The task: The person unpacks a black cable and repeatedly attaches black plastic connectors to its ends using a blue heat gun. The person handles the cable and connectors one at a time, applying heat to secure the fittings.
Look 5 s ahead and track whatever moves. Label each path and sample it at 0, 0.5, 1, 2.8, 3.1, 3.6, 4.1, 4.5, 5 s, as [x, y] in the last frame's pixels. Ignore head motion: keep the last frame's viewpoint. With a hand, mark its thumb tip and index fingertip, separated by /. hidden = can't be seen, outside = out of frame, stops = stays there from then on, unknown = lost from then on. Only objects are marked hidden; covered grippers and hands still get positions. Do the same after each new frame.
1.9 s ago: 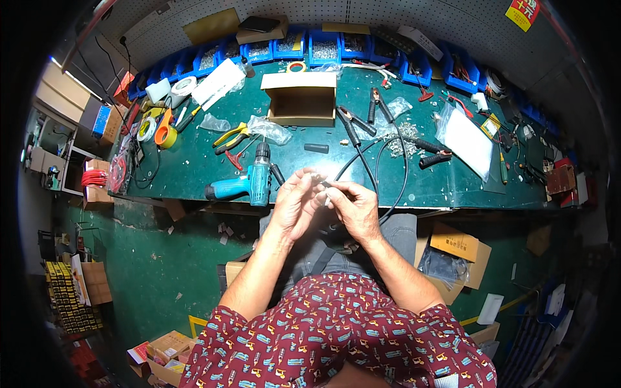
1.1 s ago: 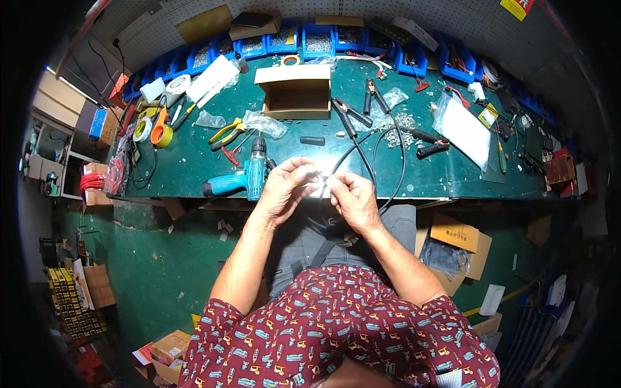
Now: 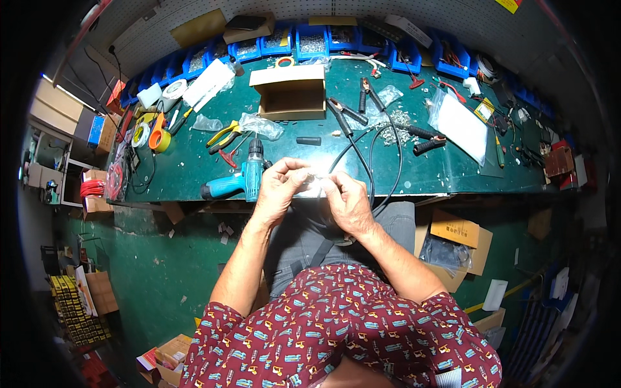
teal cordless drill: [248, 178] [248, 178] [248, 178] [281, 238] [284, 244] [284, 244] [269, 230] [256, 228] [262, 235]
black cable with clamp: [345, 149] [345, 151] [343, 146] [329, 163] [329, 163] [327, 165] [327, 164] [326, 210] [326, 207]
brass connector plug: [313, 176] [312, 181] [322, 180] [356, 163] [352, 169] [348, 172] [348, 170] [338, 161] [334, 166]
left hand: [305, 172]/[306, 166] [306, 178]/[311, 172] [320, 184]/[327, 176] [306, 247]/[300, 242] [293, 248]/[288, 232] [293, 246]/[288, 232] [299, 244]/[297, 234] [290, 240]/[291, 227] [292, 244]/[290, 228]
right hand: [325, 182]/[326, 184] [323, 183]/[318, 197] [327, 169]/[308, 173] [358, 145]/[350, 167] [355, 148]/[348, 172] [352, 152]/[347, 176] [352, 149]/[346, 171] [344, 149]/[329, 162] [338, 152]/[336, 169]

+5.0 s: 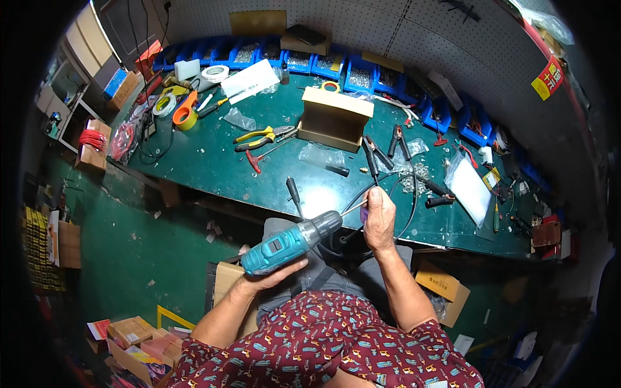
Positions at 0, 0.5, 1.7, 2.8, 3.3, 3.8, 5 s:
teal cordless drill: [283, 247] [251, 206] [282, 172] stops
black cable with clamp: [349, 236] [374, 217] [393, 201] [391, 200] [363, 202] [353, 205] [364, 197]
black plastic connector sleeve: hidden hidden [391, 236] [398, 238] [356, 236] hidden hidden
brass connector plug: [367, 201] hidden [434, 236] [420, 238] hidden hidden hidden
left hand: [304, 262]/[304, 247] [258, 218]/[268, 217] [392, 245]/[390, 233] [401, 248]/[401, 236] [357, 237]/[360, 245] [341, 241]/[347, 248] [345, 239]/[348, 247]
right hand: [377, 190]/[366, 204] [424, 169]/[406, 172] [429, 241]/[429, 231] [417, 240]/[415, 236] [363, 229]/[361, 225] [331, 241]/[336, 236] [345, 238]/[339, 239]

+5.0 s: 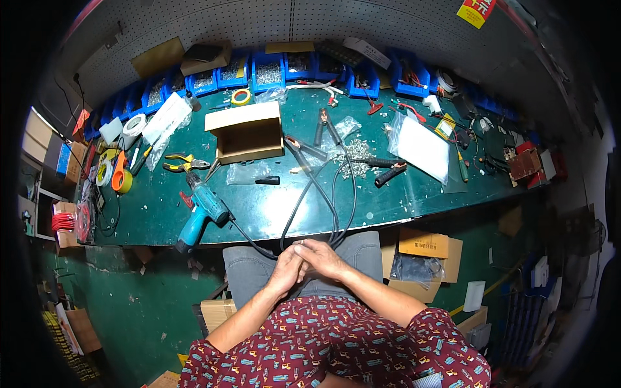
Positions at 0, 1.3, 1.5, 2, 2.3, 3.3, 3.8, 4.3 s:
black cable with clamp: [299, 202] [252, 227] [268, 257] [243, 218] stops
black cable with clamp: [354, 201] [352, 200] [353, 204] [351, 209] [349, 212] [351, 202] [357, 201] [355, 213]
black plastic connector sleeve: hidden [212, 159] [220, 165] [241, 182] stops
black plastic connector sleeve: [268, 180] [268, 180] [268, 180] [268, 180] [268, 180] [271, 184] [277, 176] [299, 200]
brass connector plug: hidden [204, 147] [213, 153] [237, 171] stops
left hand: [300, 247]/[306, 252] [210, 149]/[211, 146] [254, 184]/[247, 170] [283, 220]/[277, 222] [308, 241]/[301, 237] [282, 196]/[279, 185] [276, 176]/[274, 173] [296, 203]/[293, 197]
right hand: [297, 246]/[295, 247] [326, 249]/[332, 244] [327, 248]/[332, 242] [339, 236]/[347, 231] [304, 212]/[297, 204] [318, 221]/[311, 221] [319, 217]/[313, 210] [309, 223]/[307, 208]

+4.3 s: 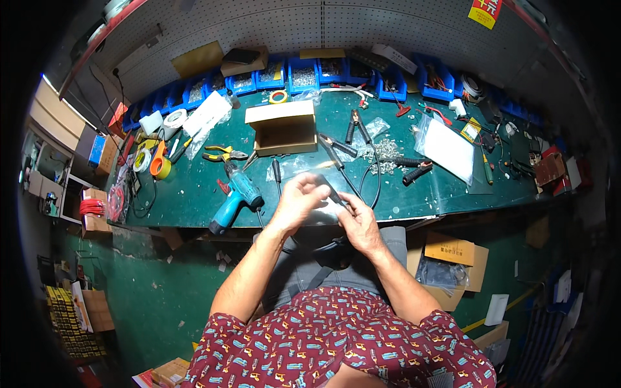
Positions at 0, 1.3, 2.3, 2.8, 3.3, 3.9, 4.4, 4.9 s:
brass connector plug: [326, 165] [325, 164] [318, 206] [314, 208] [314, 208] [317, 211] [321, 213] [328, 220]
left hand: [326, 189]/[324, 185] [322, 171]/[319, 161] [320, 212]/[316, 203] [318, 215]/[314, 204] [317, 214]/[312, 204] [316, 217]/[314, 205] [318, 217]/[320, 208] [325, 220]/[333, 214]
right hand: [338, 209]/[336, 197] [359, 202]/[352, 202] [337, 216]/[337, 211] [337, 218]/[336, 213] [337, 219]/[336, 212] [336, 219]/[336, 212] [333, 218]/[330, 215] [336, 219]/[314, 207]

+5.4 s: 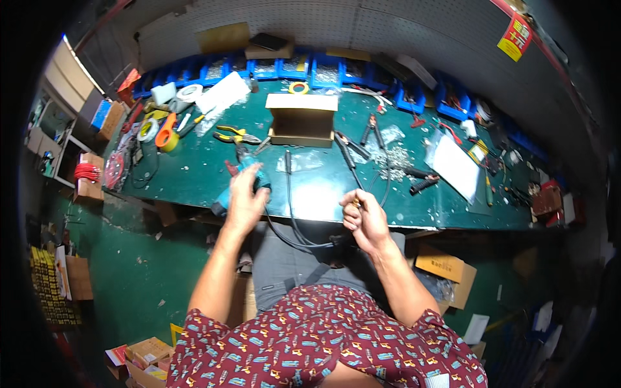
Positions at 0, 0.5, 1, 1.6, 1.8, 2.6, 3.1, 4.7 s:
teal cordless drill: [252, 173] [249, 177] [278, 245] [292, 248] [295, 253] [284, 246] [277, 242] [240, 212]
black cable with clamp: [388, 186] [386, 181] [383, 171] [383, 169] [383, 169] [383, 173] [384, 176] [366, 206]
brass connector plug: [356, 203] [363, 197] [366, 192] [370, 195] [369, 199] [361, 198] [357, 197] [409, 172]
left hand: [264, 194]/[258, 167] [241, 195]/[230, 166] [298, 258]/[293, 252] [313, 267]/[310, 259] [311, 272]/[313, 262] [306, 266]/[305, 255] [304, 261]/[302, 246] [247, 227]/[258, 223]
right hand: [358, 191]/[344, 204] [364, 182]/[357, 194] [368, 180]/[361, 190] [373, 180]/[366, 192] [373, 182]/[366, 194] [367, 181]/[359, 197] [361, 186]/[352, 201] [424, 160]/[403, 164]

